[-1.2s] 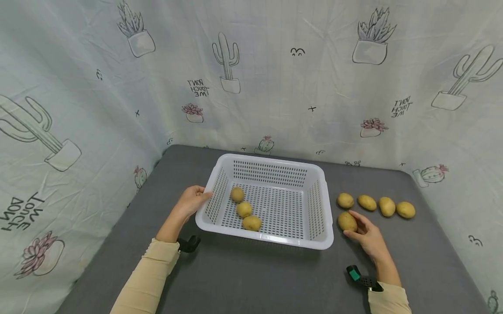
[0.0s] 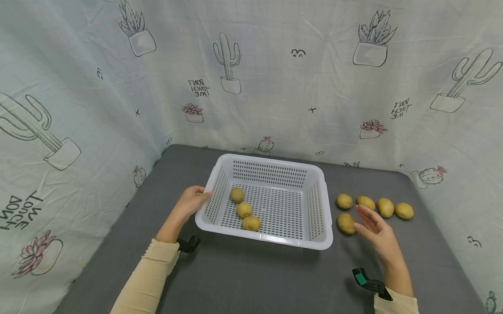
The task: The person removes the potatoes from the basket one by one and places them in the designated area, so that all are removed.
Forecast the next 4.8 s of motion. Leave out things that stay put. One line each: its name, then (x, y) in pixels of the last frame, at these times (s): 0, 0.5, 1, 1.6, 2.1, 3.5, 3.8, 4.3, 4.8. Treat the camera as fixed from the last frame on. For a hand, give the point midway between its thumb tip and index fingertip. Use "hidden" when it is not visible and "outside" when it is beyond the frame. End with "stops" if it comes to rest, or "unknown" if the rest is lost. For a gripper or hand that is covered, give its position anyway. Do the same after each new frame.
right hand: (356, 217) (343, 207) (318, 196) (281, 179) (259, 167) (237, 190) (235, 194) stops

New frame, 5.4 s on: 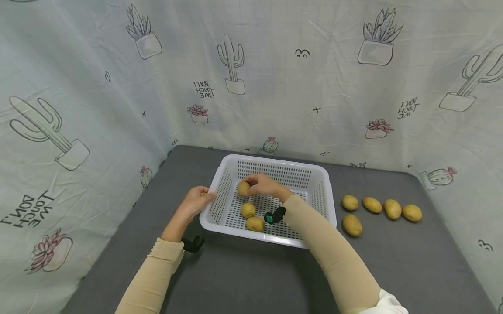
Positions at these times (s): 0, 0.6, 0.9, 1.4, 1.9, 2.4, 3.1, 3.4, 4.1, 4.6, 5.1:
small round brownish potato: (244, 188) (245, 174) (250, 167) (267, 163) (295, 167) (335, 178) (366, 211) (372, 222) (372, 226) stops
right hand: (240, 188) (241, 174) (247, 167) (264, 162) (294, 165) (335, 177) (369, 212) (374, 221) (374, 225) (376, 226) (380, 211)

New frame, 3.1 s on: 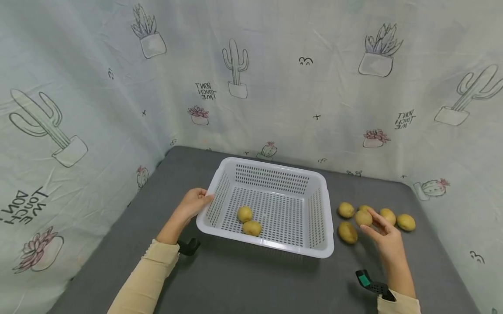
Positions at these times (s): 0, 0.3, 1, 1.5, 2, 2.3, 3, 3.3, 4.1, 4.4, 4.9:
small round brownish potato: (363, 218) (368, 229) (368, 233) stops
right hand: (365, 219) (369, 228) (369, 233) (372, 234) (376, 219) (361, 212) (311, 186) (284, 174) (248, 191) (245, 198) (240, 208)

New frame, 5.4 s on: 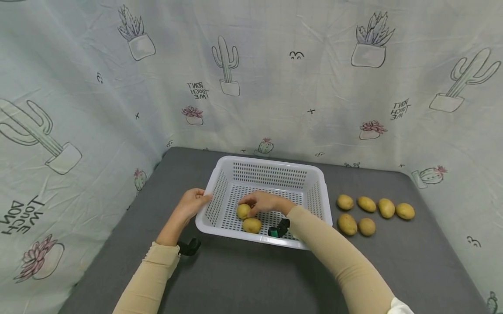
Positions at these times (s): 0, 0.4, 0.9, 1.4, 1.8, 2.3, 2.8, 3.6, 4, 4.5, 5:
small round yellow potato: (244, 211) (244, 211) (248, 202) (253, 188) (261, 182) (284, 181) (327, 179) (380, 204) (386, 219) (387, 228) (388, 229)
right hand: (239, 212) (239, 211) (244, 202) (248, 189) (257, 182) (282, 181) (326, 178) (382, 202) (388, 218) (388, 228) (396, 223)

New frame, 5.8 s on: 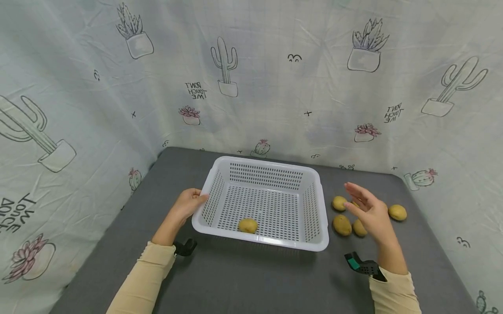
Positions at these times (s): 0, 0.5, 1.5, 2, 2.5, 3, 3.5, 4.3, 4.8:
oval yellow potato: (248, 226) (248, 226) (248, 226) (249, 227) (248, 226) (251, 221) (254, 203) (283, 186) (326, 187)
right hand: (346, 194) (295, 174) (245, 213) (245, 229) (243, 230) (247, 224) (249, 206) (279, 188) (324, 187)

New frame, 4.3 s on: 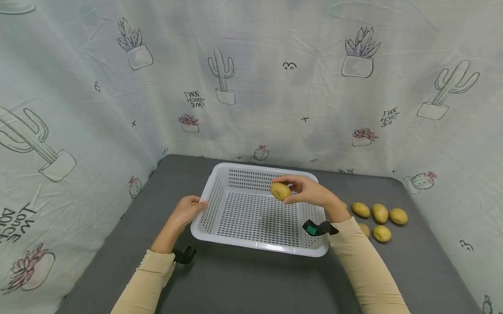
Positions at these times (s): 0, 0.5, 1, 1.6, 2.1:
oval yellow potato: (281, 191) (324, 191) (368, 203) (404, 227) (402, 236)
right hand: (276, 193) (321, 191) (367, 203) (404, 226) (403, 234)

